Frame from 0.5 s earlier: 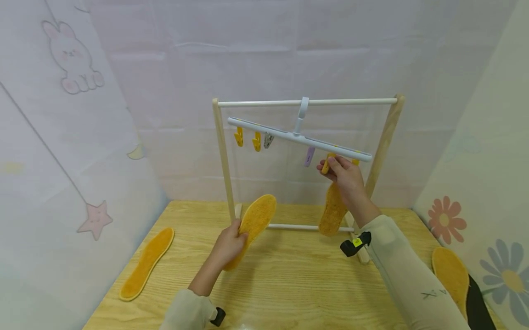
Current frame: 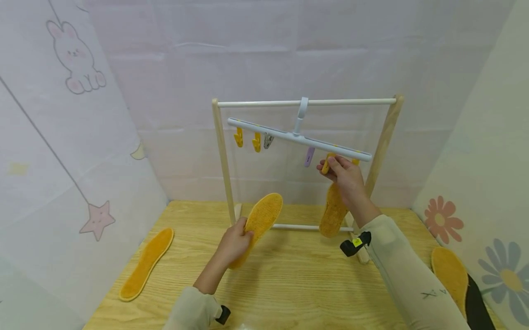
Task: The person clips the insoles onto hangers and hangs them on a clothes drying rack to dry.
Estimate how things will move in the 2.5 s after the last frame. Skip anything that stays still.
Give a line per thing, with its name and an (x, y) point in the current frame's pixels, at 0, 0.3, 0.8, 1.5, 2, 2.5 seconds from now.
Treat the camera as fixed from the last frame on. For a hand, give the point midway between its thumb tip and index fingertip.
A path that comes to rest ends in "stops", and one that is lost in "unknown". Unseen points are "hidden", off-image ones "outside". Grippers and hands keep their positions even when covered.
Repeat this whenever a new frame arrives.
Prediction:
yellow fuzzy insole: (257, 226) (260, 227) (262, 227) (266, 223) (273, 220) hidden
left hand: (258, 230) (261, 229) (262, 229) (266, 225) (272, 223) unknown

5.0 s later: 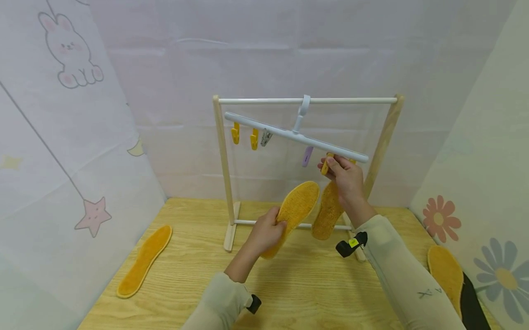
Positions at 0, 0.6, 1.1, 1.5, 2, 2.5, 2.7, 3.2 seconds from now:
yellow fuzzy insole: (291, 215) (297, 213) (299, 211) (299, 210) (301, 208) (302, 206) (303, 206) hidden
left hand: (291, 218) (297, 216) (298, 213) (300, 212) (302, 210) stops

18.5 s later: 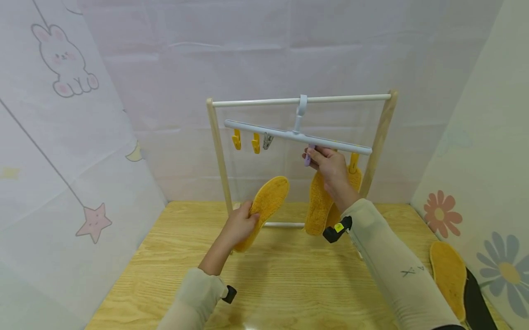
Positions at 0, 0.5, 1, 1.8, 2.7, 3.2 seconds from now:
yellow fuzzy insole: (263, 211) (270, 207) (274, 205) (282, 201) (287, 197) (290, 196)
left hand: (265, 210) (271, 208) (274, 206) (282, 202) (288, 199) (290, 198)

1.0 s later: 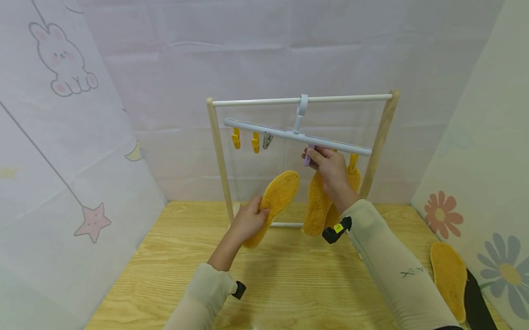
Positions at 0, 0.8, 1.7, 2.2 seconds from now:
yellow fuzzy insole: (274, 205) (282, 201) (287, 197) (290, 196)
left hand: (274, 206) (283, 202) (288, 199) (290, 198)

